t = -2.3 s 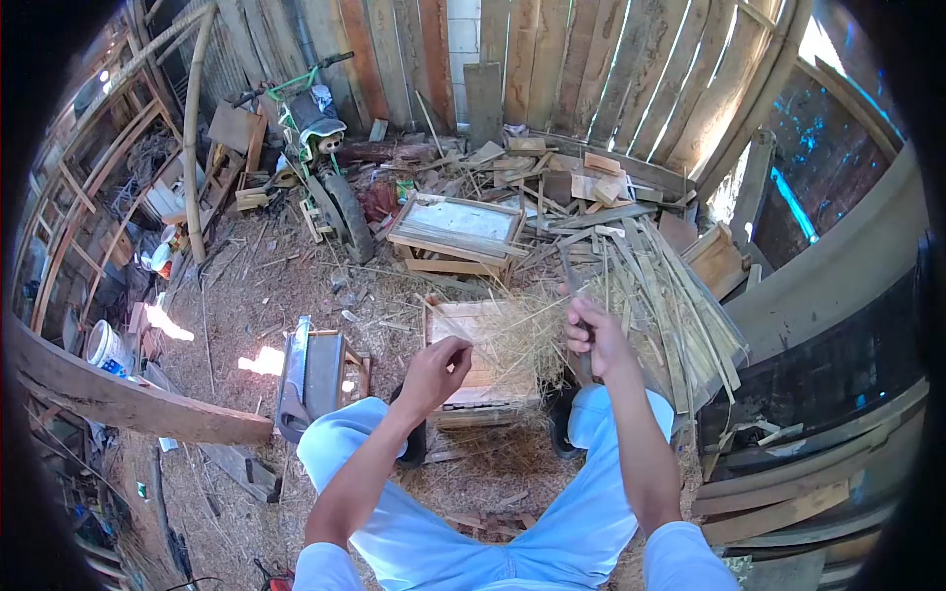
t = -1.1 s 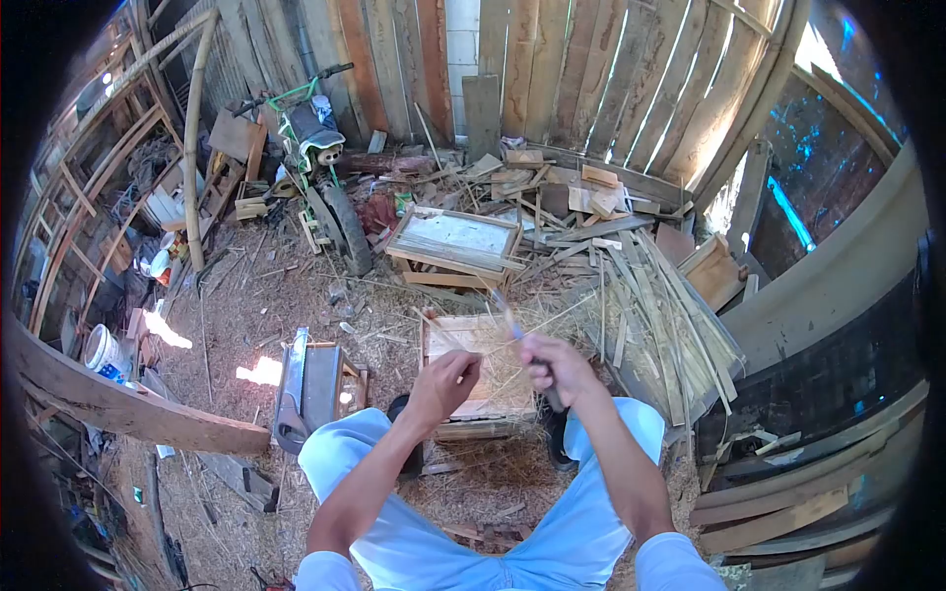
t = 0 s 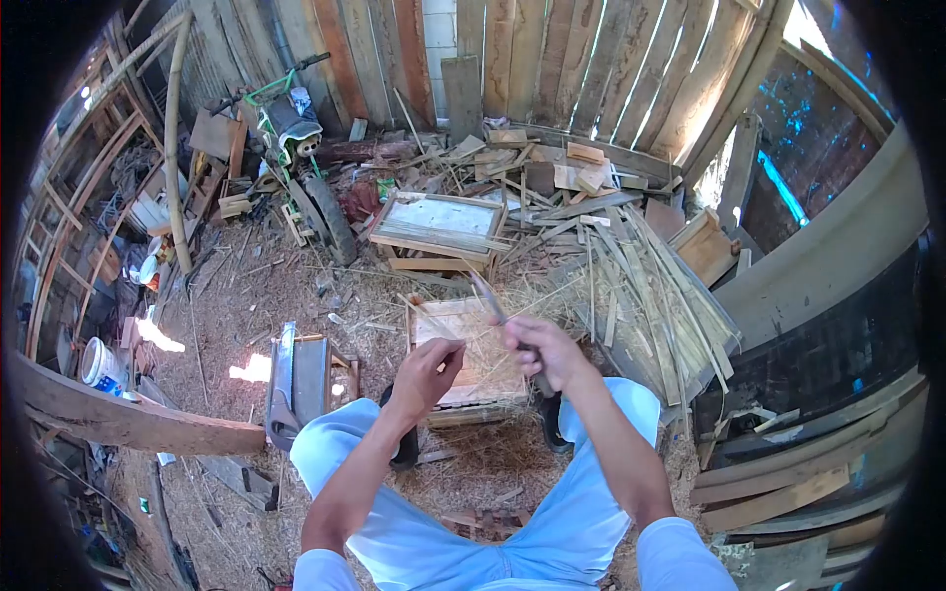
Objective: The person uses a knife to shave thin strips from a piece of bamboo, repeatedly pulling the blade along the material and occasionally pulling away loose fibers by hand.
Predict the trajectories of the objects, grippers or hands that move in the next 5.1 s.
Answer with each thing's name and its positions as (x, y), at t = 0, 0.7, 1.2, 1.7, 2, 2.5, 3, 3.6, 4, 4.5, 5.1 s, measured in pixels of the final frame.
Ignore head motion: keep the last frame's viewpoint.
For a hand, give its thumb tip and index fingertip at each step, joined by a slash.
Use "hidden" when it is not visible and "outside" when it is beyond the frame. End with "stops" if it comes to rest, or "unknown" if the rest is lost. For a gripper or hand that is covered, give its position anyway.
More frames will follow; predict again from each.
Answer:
knife with dark handle: (504, 324) (561, 303) (482, 344) (486, 342) (532, 307) (519, 322) (596, 291) (531, 316) (528, 313) (492, 340) (558, 304)
thin bamboo strip: (525, 310) (516, 310) (527, 302) (530, 304) (520, 309) (526, 310) (494, 306) (518, 314) (522, 314) (527, 312) (512, 325)
left hand: (462, 349)/(462, 344) (451, 348)/(449, 343) (469, 342)/(464, 339) (473, 347)/(469, 341) (459, 352)/(455, 351) (465, 354)/(462, 349) (430, 353)/(427, 353) (456, 351)/(452, 353) (461, 352)/(457, 353) (466, 357)/(461, 358) (454, 358)/(449, 361)
right hand: (513, 324)/(494, 319) (565, 297)/(548, 289) (489, 336)/(484, 340) (490, 336)/(486, 349) (533, 303)/(520, 303) (527, 317)/(511, 313) (604, 277)/(592, 267) (535, 315)/(517, 307) (529, 315)/(514, 316) (501, 334)/(483, 335) (559, 295)/(541, 294)

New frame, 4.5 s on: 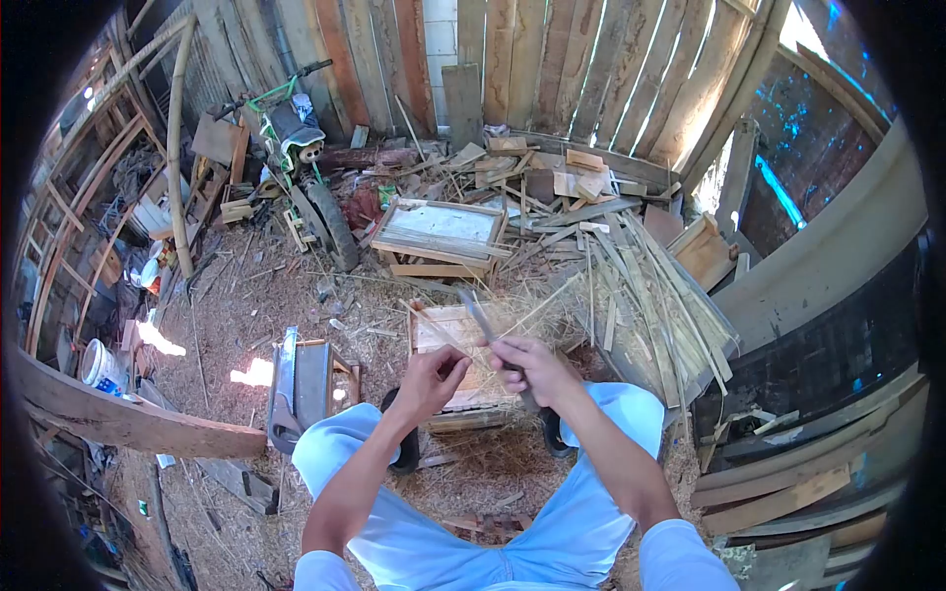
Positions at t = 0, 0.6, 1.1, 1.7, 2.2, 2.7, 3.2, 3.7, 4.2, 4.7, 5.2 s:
knife with dark handle: (494, 343) (557, 307) (566, 306) (513, 328) (559, 305) (513, 326) (602, 296) (508, 327) (605, 296) (523, 322) (614, 287)
thin bamboo strip: (528, 316) (513, 329) (511, 327) (505, 301) (520, 322) (529, 317) (496, 312) (528, 316) (499, 310) (530, 316) (499, 320)
left hand: (468, 360)/(463, 361) (456, 361)/(451, 364) (450, 362)/(447, 363) (452, 345)/(448, 347) (462, 356)/(458, 355) (466, 357)/(462, 353) (436, 352)/(434, 351) (462, 352)/(459, 350) (440, 350)/(435, 349) (465, 352)/(462, 350) (435, 354)/(432, 354)
right hand: (502, 338)/(485, 338) (559, 299)/(541, 298) (569, 297)/(553, 294) (517, 329)/(506, 316) (562, 293)/(548, 293) (517, 324)/(503, 327) (607, 283)/(594, 277) (512, 323)/(498, 327) (611, 281)/(599, 276) (525, 317)/(511, 319) (616, 279)/(608, 277)

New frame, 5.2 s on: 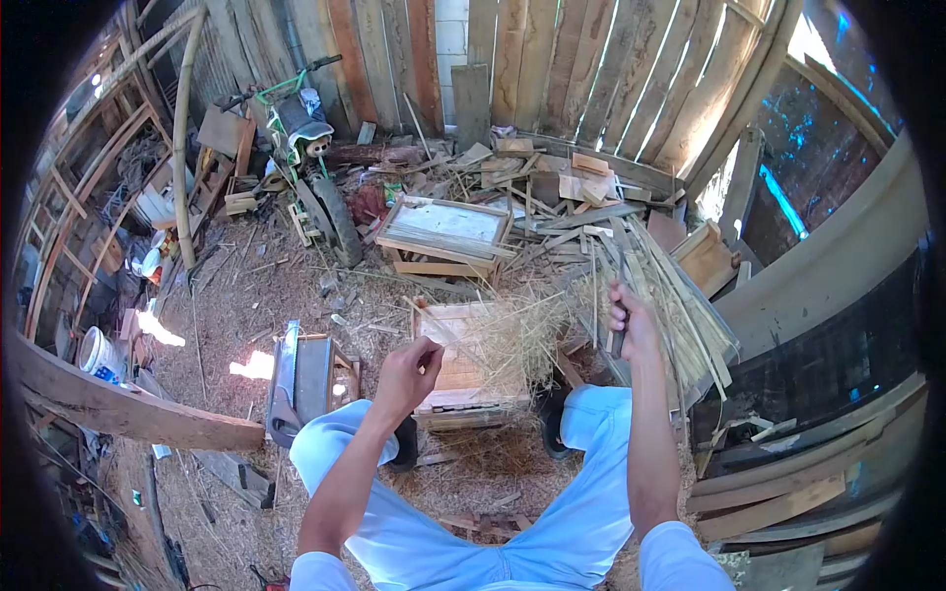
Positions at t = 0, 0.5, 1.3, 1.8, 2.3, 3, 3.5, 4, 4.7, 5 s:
knife with dark handle: (619, 290) (511, 328) (555, 315) (549, 307) (501, 327) (533, 327) (585, 294) (592, 291) (492, 343) (495, 342)
thin bamboo strip: (506, 319) (530, 317) (527, 330) (475, 325) (429, 290) (406, 300) (486, 305) (533, 317) (532, 299) (538, 306)
left hand: (441, 351)/(437, 351) (466, 348)/(461, 346) (468, 356)/(461, 357) (441, 320)/(444, 319) (454, 312)/(456, 312) (394, 292)/(392, 287) (397, 302)/(397, 300) (476, 348)/(476, 343) (478, 342)/(480, 339) (482, 353)/(483, 354)
right hand: (622, 282)/(613, 280) (514, 325)/(503, 325) (561, 308)/(546, 312) (546, 306)/(536, 306) (493, 339)/(491, 338) (525, 332)/(529, 339) (577, 293)/(574, 308) (586, 285)/(576, 297) (497, 340)/(482, 340) (505, 342)/(489, 342)

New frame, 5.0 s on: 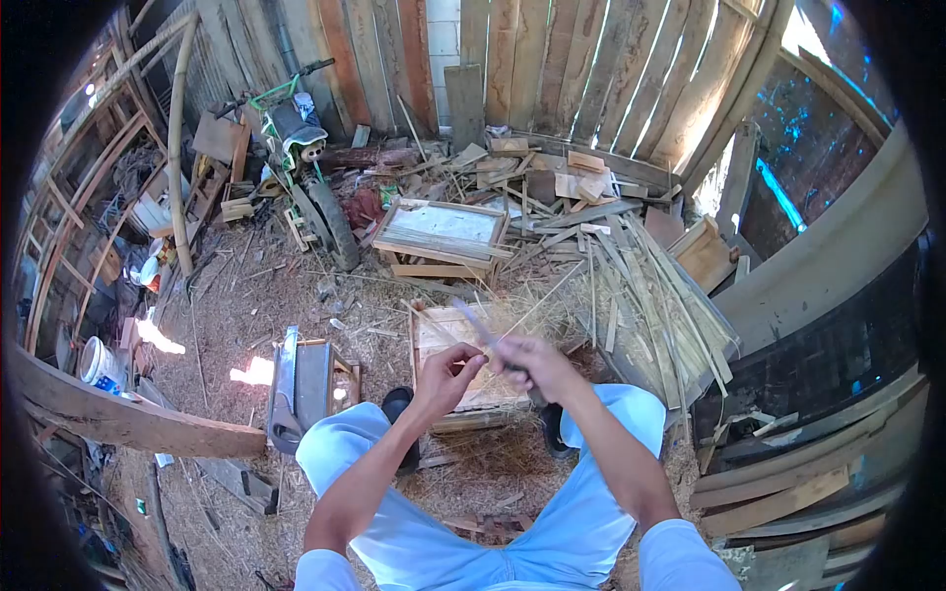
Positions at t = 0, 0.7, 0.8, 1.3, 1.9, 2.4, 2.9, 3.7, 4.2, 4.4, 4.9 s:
knife with dark handle: (492, 344) (576, 307) (551, 317) (580, 305) (544, 311) (494, 344) (502, 341) (530, 325) (562, 307) (496, 344) (571, 312)
thin bamboo strip: (535, 307) (529, 331) (531, 324) (528, 328) (530, 316) (537, 313) (537, 320) (533, 318) (524, 319) (535, 321) (516, 319)
left hand: (480, 356)/(481, 356) (476, 366)/(477, 368) (478, 364)/(479, 366) (472, 364)/(472, 368) (469, 356)/(466, 353) (477, 355)/(473, 353) (476, 353)/(472, 350) (467, 351)/(465, 349) (460, 351)/(458, 348) (476, 354)/(474, 350) (454, 352)/(452, 350)
right hand: (503, 345)/(487, 344) (582, 294)/(565, 293) (560, 309)/(543, 309) (581, 293)/(561, 291) (550, 307)/(532, 305) (502, 342)/(485, 341) (510, 341)/(496, 341) (537, 321)/(521, 320) (564, 303)/(545, 297) (507, 338)/(491, 336) (570, 303)/(554, 302)

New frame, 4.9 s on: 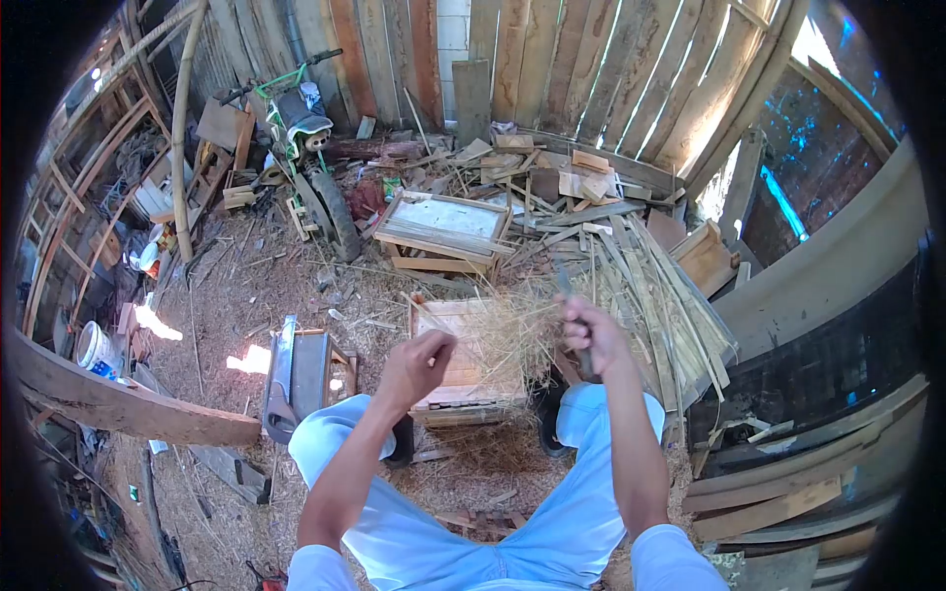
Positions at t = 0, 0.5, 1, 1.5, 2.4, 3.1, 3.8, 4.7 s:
knife with dark handle: (572, 310) (519, 322) (595, 301) (572, 309) (578, 297) (606, 296) (533, 315) (545, 311)
right hand: (571, 301)/(555, 300) (530, 322)/(514, 312) (601, 287)/(584, 278) (575, 293)/(561, 288) (584, 287)/(568, 282) (610, 280)/(598, 275) (534, 312)/(519, 308) (552, 304)/(538, 297)

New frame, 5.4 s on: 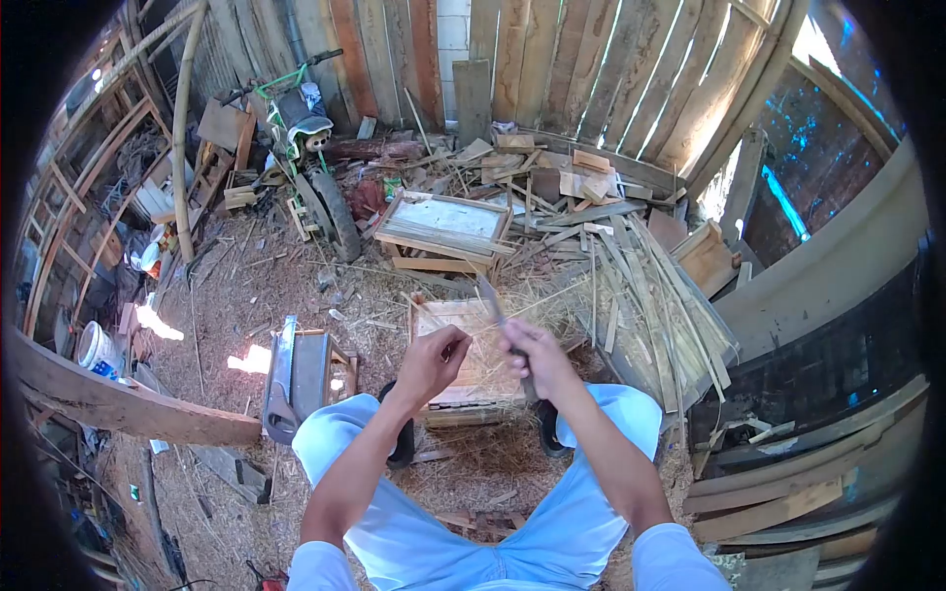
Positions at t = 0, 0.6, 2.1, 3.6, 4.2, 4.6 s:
knife with dark handle: (504, 327) (490, 343) (491, 343) (508, 326) (612, 299) (490, 331)
thin bamboo strip: (532, 304) (538, 316) (543, 316) (535, 315) (490, 290) (536, 297)
left hand: (470, 342)/(464, 340) (476, 346)/(470, 344) (477, 345)/(471, 344) (468, 344)/(462, 343) (423, 331)/(416, 334) (473, 338)/(469, 339)
right hand: (511, 325)/(496, 322) (497, 336)/(481, 336) (498, 343)/(482, 337) (518, 326)/(503, 324) (626, 280)/(613, 269) (496, 331)/(482, 324)

